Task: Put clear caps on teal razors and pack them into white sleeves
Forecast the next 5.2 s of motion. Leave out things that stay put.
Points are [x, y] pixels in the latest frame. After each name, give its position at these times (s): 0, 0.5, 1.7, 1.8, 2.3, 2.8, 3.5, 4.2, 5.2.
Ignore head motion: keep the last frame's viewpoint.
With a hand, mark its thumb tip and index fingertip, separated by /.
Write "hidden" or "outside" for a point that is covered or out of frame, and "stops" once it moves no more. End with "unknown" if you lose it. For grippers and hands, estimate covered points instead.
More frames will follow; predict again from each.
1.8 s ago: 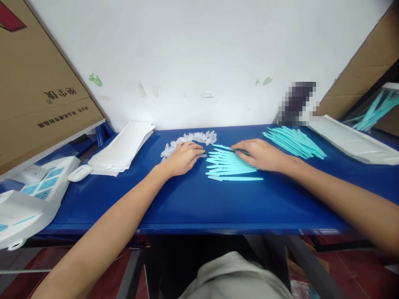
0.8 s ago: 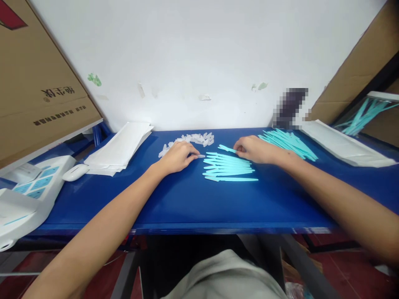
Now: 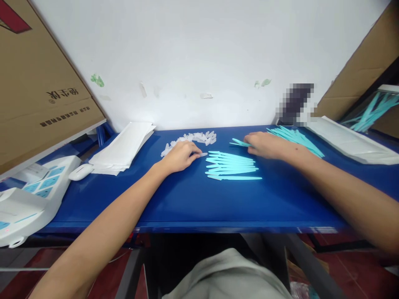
teal razor: [241, 145] [238, 145] [224, 146] [225, 147] [226, 150] [227, 148] [227, 147] [223, 150] [224, 151]
clear plastic cap: [204, 154] [203, 154] [207, 149] [209, 149] [211, 148] [209, 146] [209, 149] stops
left hand: [199, 155]/[202, 156] [201, 155]/[203, 155] [202, 152]/[209, 145] [204, 151]/[210, 145] [208, 151]/[212, 147] [205, 146]/[211, 136] [210, 151]/[212, 143] [211, 149]/[211, 146] [211, 153]/[212, 148]
right hand: [248, 149]/[247, 148] [247, 147]/[246, 152] [235, 150]/[225, 145] [235, 151]/[224, 146] [235, 152]/[222, 145] [233, 151]/[228, 150] [232, 150]/[227, 145] [232, 153]/[221, 148] [233, 154]/[221, 150]

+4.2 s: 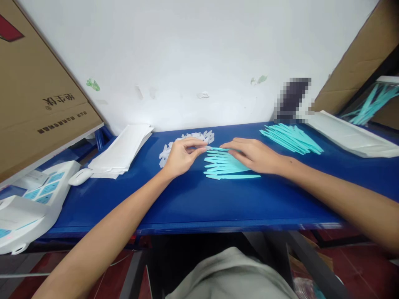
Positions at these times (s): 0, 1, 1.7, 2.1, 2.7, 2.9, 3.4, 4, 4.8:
teal razor: [222, 149] [222, 150] [222, 151] [222, 152] [219, 155] [219, 154] [217, 145] [231, 138] [230, 138]
clear plastic cap: [208, 148] [209, 150] [208, 151] [207, 152] [211, 154] [211, 153] [209, 142] [224, 137] [226, 137]
left hand: [210, 149]/[209, 146] [210, 153]/[210, 148] [210, 154]/[211, 150] [212, 155]/[211, 150] [221, 159]/[215, 153] [221, 159]/[215, 152] [216, 146]/[217, 134] [185, 136]/[189, 137] [181, 152]/[170, 160]
right hand: [231, 152]/[219, 148] [231, 153]/[219, 149] [230, 153]/[218, 150] [228, 156]/[217, 151] [224, 159]/[215, 156] [225, 159]/[215, 155] [221, 149]/[211, 149] [235, 141]/[229, 137] [229, 154]/[229, 151]

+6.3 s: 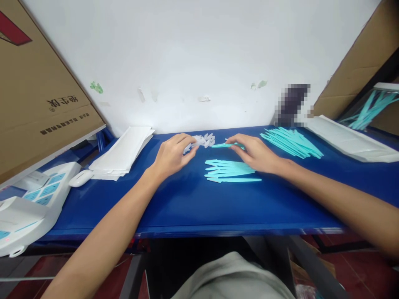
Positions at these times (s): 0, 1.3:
clear plastic cap: [194, 145] [207, 150]
left hand: [195, 147]/[196, 144] [208, 154]/[208, 150]

